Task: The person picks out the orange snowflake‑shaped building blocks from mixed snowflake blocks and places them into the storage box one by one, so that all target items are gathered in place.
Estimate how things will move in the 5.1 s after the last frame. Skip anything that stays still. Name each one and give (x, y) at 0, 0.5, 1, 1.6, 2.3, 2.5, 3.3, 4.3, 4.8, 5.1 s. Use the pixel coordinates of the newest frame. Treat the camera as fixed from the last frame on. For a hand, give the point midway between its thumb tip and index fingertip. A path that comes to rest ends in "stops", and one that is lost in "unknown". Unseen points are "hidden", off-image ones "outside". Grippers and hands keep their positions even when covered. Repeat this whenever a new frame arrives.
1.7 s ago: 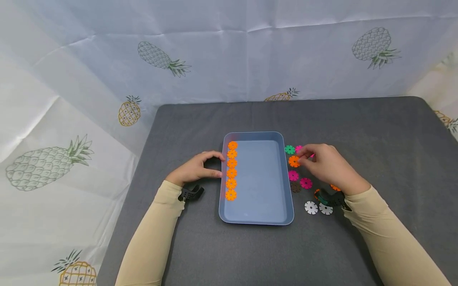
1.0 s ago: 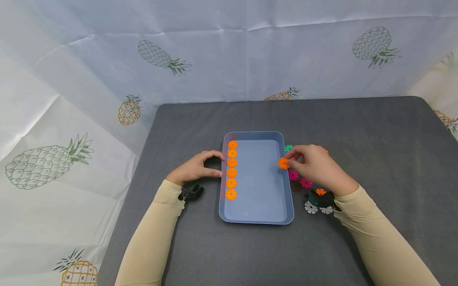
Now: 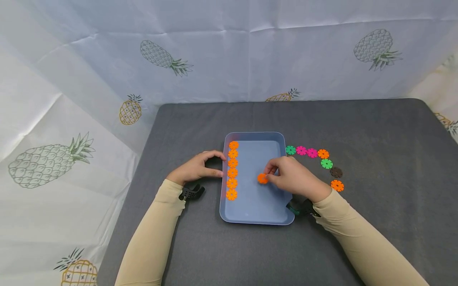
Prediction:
orange snowflake block: (263, 179) (253, 187) (243, 199) (236, 204) (233, 207) stops
right hand: (268, 178) (259, 187) (247, 199) (240, 202) (236, 204) (236, 203) (235, 204) (235, 202) (238, 198) (244, 197)

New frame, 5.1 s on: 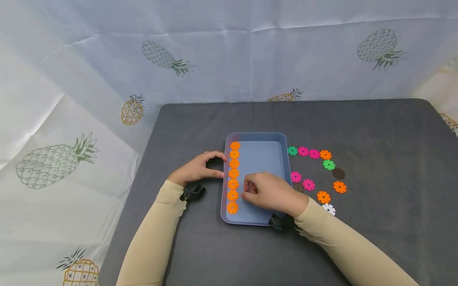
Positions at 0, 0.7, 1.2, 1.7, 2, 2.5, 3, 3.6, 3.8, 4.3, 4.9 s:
orange snowflake block: (323, 197) (323, 197) (323, 197) (323, 197) (323, 197) (322, 197) (322, 196) (320, 193) (318, 190) (309, 182) (298, 167)
right hand: (245, 198) (269, 198) (290, 196) (308, 192) (315, 191) (321, 196) (324, 202) (322, 194) (321, 191) (313, 180) (303, 167)

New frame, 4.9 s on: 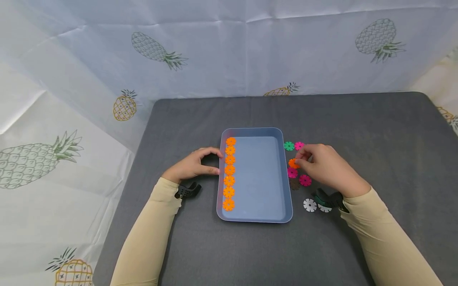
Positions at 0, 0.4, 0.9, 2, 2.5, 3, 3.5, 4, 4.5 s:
orange snowflake block: (294, 164) (283, 160) (271, 155) (248, 145) (242, 146) (242, 142) stops
right hand: (300, 163) (288, 160) (277, 154) (252, 143) (248, 145) (245, 140) stops

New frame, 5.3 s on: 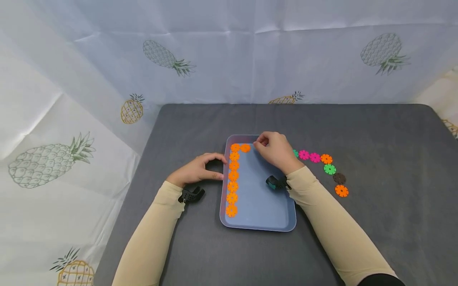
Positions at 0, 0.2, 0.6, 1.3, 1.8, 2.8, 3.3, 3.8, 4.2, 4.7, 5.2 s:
orange snowflake block: (326, 159) (326, 159) (326, 159) (326, 159) (326, 159) (326, 159) (326, 158) (327, 158) (326, 158) (318, 155) (310, 154)
right hand: (256, 144) (258, 145) (260, 145) (276, 150) (294, 153) (326, 153) (328, 158) (330, 159) (333, 157) (326, 156) (318, 156)

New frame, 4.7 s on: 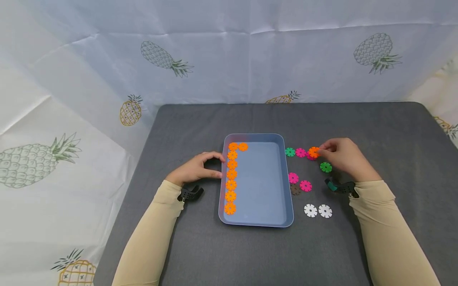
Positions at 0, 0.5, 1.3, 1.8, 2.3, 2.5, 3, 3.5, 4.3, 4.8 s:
orange snowflake block: (314, 153) (307, 152) (289, 150) (279, 150) (271, 151) (267, 152) (260, 152) (256, 152) (249, 153) (244, 152)
right hand: (322, 153) (314, 154) (294, 152) (284, 151) (276, 151) (272, 152) (266, 152) (261, 152) (254, 153) (248, 152)

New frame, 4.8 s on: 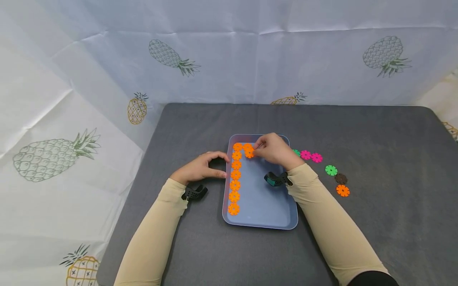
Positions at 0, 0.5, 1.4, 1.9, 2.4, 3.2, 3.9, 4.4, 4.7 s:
right hand: (254, 153) (253, 154) (253, 157) (253, 156) (253, 157) (257, 152) (262, 154) (271, 160) (278, 164)

